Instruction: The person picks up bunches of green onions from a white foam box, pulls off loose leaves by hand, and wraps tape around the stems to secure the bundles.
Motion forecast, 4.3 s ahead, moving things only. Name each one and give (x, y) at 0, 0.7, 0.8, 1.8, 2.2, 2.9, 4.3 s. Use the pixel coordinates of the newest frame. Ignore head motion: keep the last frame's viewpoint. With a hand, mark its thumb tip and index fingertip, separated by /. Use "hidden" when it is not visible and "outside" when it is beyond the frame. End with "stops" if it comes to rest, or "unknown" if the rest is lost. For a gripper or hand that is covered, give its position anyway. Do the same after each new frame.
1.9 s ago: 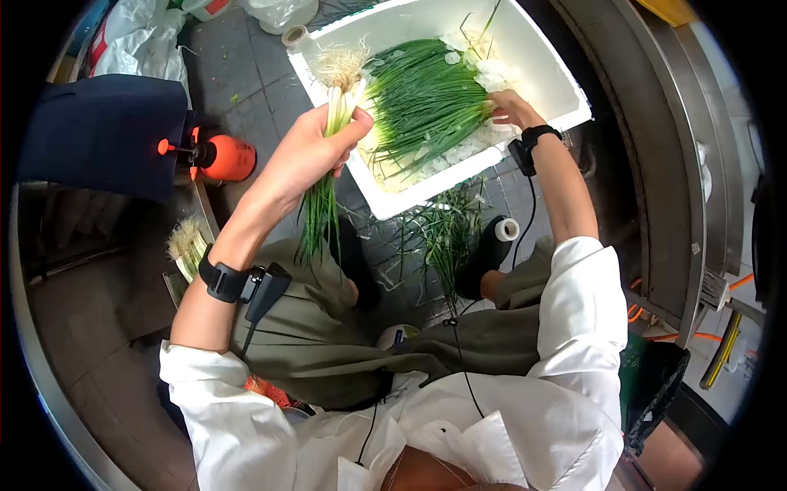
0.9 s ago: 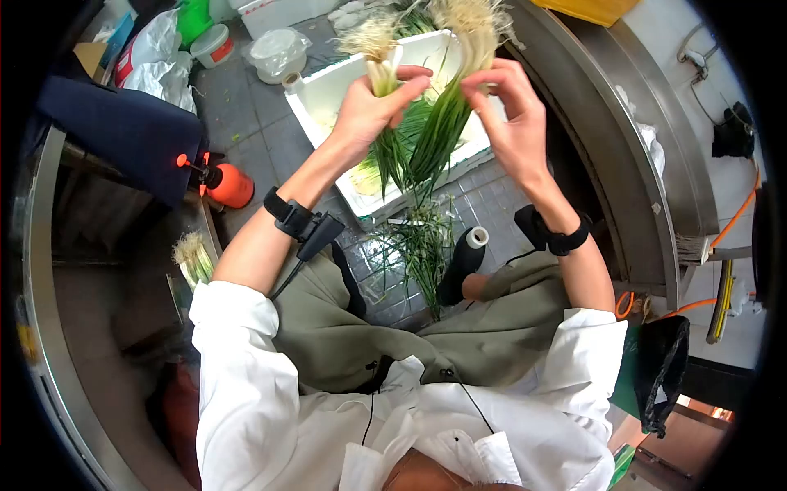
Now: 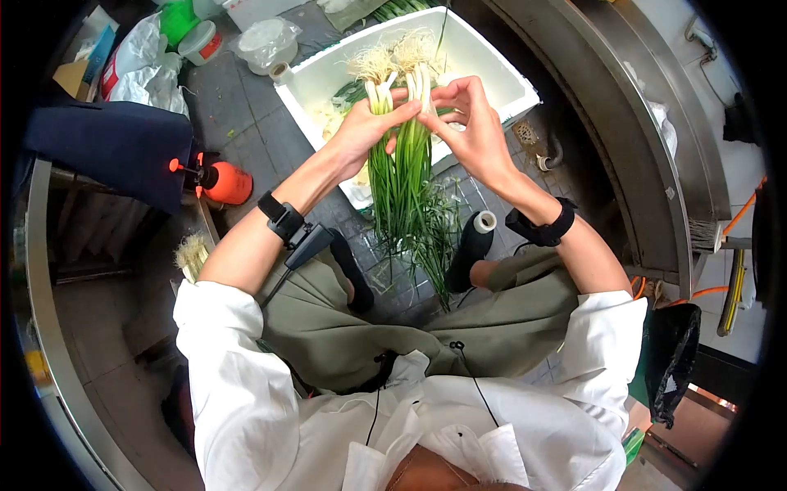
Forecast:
bunch of green onions: (381, 141) (376, 150) (377, 150) (333, 72) (391, 144) (384, 161) hidden
bunch of green onions: (416, 137) (384, 149) (388, 150) (439, 147) (531, 163) (481, 172) (460, 160)
loose green onion leaf: hidden (458, 148) (461, 131) hidden hidden hidden hidden
left hand: (420, 100)/(425, 99) (413, 118)/(412, 115) (414, 119)/(412, 117) (363, 29)/(371, 29) (410, 145)/(410, 133) (405, 139)/(398, 115) (452, 127)/(458, 128)
right hand: (424, 110)/(443, 89) (473, 87)/(476, 89) (501, 75)/(501, 81) (486, 93)/(488, 97) (502, 120)/(506, 125) (461, 138)/(470, 132) (459, 130)/(452, 121)

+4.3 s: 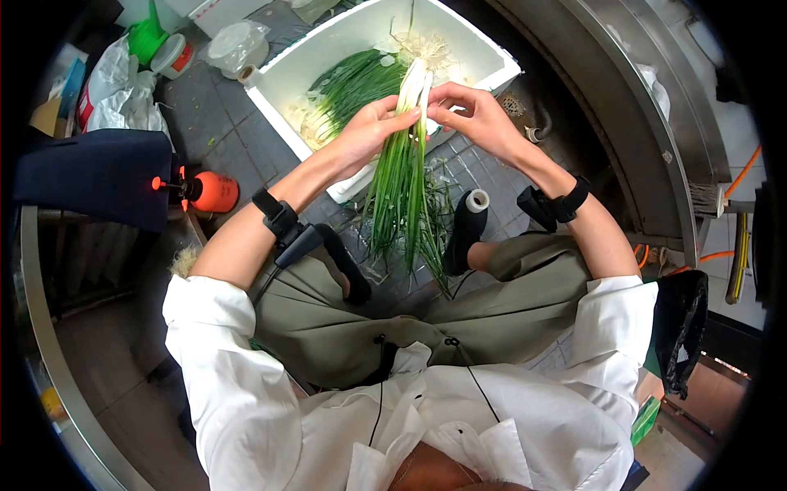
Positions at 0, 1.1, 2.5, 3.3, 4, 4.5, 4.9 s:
bunch of green onions: (405, 145) (379, 158) (378, 155) (381, 156) (375, 154) stops
left hand: (421, 107)/(430, 107) (407, 143)/(413, 126) (396, 126)/(398, 119) (413, 142)/(403, 139) (397, 110)/(397, 115) (399, 119)/(393, 126) (402, 136)/(397, 132)
right hand: (430, 109)/(422, 101) (470, 72)/(472, 75) (401, 138)/(415, 127) (473, 54)/(465, 59) (393, 148)/(408, 141) (397, 154)/(411, 147) (436, 84)/(442, 80)

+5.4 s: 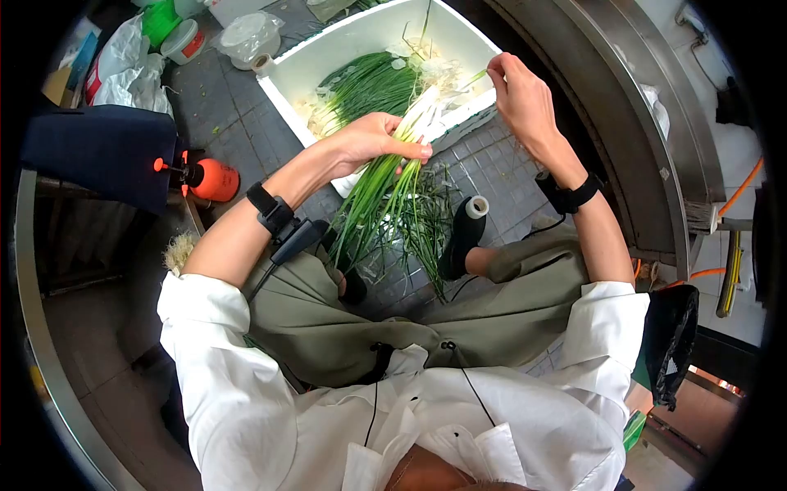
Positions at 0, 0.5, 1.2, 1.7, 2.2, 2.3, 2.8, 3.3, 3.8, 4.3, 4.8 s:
bunch of green onions: (391, 160) (389, 149) (387, 164) (387, 165) (389, 166) (391, 161) (390, 149) (390, 143) (404, 154) (390, 149) (395, 170)
left hand: (430, 151)/(424, 147) (423, 136)/(416, 132) (430, 162)/(414, 153) (427, 159)/(413, 153) (428, 164)/(413, 155) (429, 159)/(417, 151) (424, 142)/(417, 138) (414, 124)/(421, 112) (420, 143)/(432, 127) (422, 132)/(419, 119) (423, 158)/(415, 135)
right hand: (495, 67)/(499, 65) (451, 135)/(448, 129) (436, 107)/(436, 109) (433, 110)/(431, 104) (439, 111)/(440, 116) (442, 106)/(446, 111) (456, 143)/(460, 123) (448, 162)/(445, 150) (447, 93)/(454, 87) (462, 151)/(459, 128) (425, 119)/(438, 128)

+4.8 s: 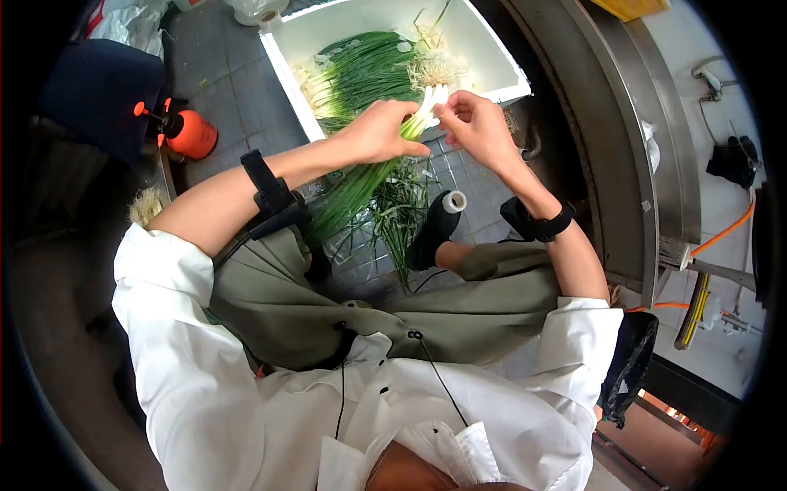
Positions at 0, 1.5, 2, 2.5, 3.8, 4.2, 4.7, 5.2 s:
bunch of green onions: (391, 150) (397, 153) (397, 153) (400, 144) (403, 138) (398, 145) stops
left hand: (422, 143)/(418, 119) (436, 135)/(435, 136) (446, 130)/(440, 140) (423, 96)/(439, 110) (417, 106)/(426, 104) (429, 133)/(435, 121) (425, 147)/(425, 135) (418, 141)/(416, 129)
right hand: (435, 104)/(444, 116) (475, 85)/(472, 93) (499, 91)/(497, 89) (452, 136)/(457, 125) (429, 122)/(434, 118) (436, 124)/(440, 118) (438, 111)/(443, 103) (475, 137)/(478, 116)

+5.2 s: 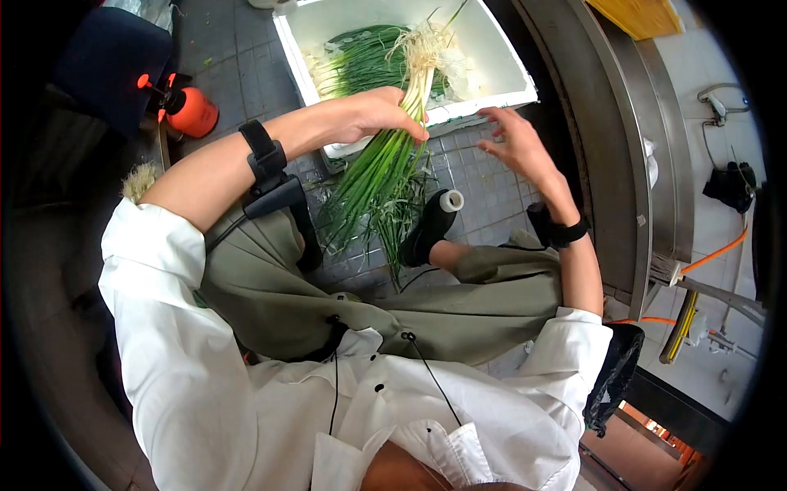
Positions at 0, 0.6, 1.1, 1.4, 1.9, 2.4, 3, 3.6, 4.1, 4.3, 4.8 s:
bunch of green onions: (401, 135) (411, 133) (419, 138) (419, 139) (409, 117) (406, 119) (419, 105) stops
left hand: (427, 132)/(425, 120) (426, 79)/(438, 97) (442, 93)/(442, 105) (437, 129)/(442, 113) (443, 116)/(440, 111) (441, 124)/(432, 120) (458, 63)/(452, 96) (454, 64)/(450, 91) (436, 71)/(437, 78) (441, 80)/(443, 80) (432, 70)/(437, 67)
right hand: (481, 135)/(486, 114) (473, 155)/(470, 144) (431, 121)/(439, 115) (441, 120)/(443, 116) (453, 106)/(455, 100) (465, 93)/(468, 89) (473, 135)/(477, 123) (436, 109)/(448, 103) (443, 102)/(452, 95) (443, 105)/(454, 95) (448, 97)/(454, 90)

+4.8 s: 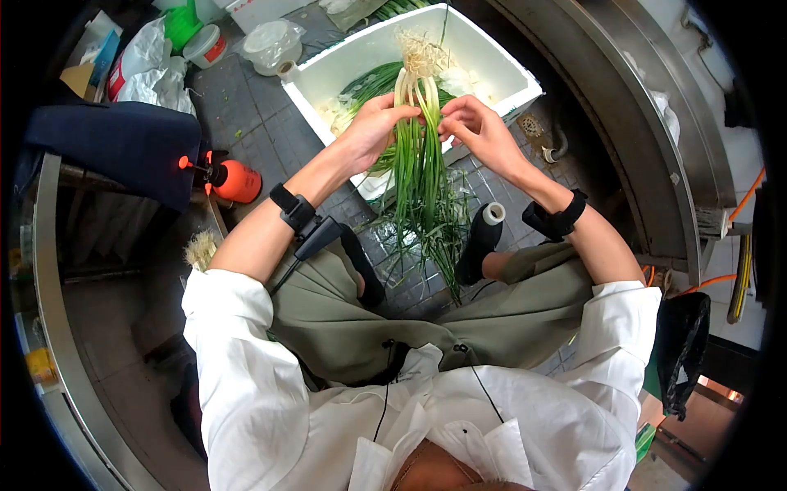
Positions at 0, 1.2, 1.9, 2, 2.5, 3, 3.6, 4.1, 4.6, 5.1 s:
bunch of green onions: (418, 137) (419, 143) (412, 152) (414, 155) (408, 161) (410, 151) (402, 147) (409, 143) (409, 150) (412, 168)
left hand: (418, 103)/(424, 98) (432, 114)/(440, 105) (436, 145)/(438, 132) (439, 145)/(440, 133) (442, 146)/(444, 139) (436, 124)/(439, 119) (426, 115)/(425, 117) (429, 113)/(429, 116) (439, 135)/(432, 124) (433, 179)/(426, 173)
right hand: (440, 122)/(445, 114) (441, 126)/(434, 98) (446, 120)/(448, 112) (448, 110)/(454, 103) (524, 76)/(532, 73) (451, 133)/(456, 119) (463, 135)/(468, 131) (434, 143)/(440, 137) (442, 139)/(445, 138) (506, 116)/(513, 115)

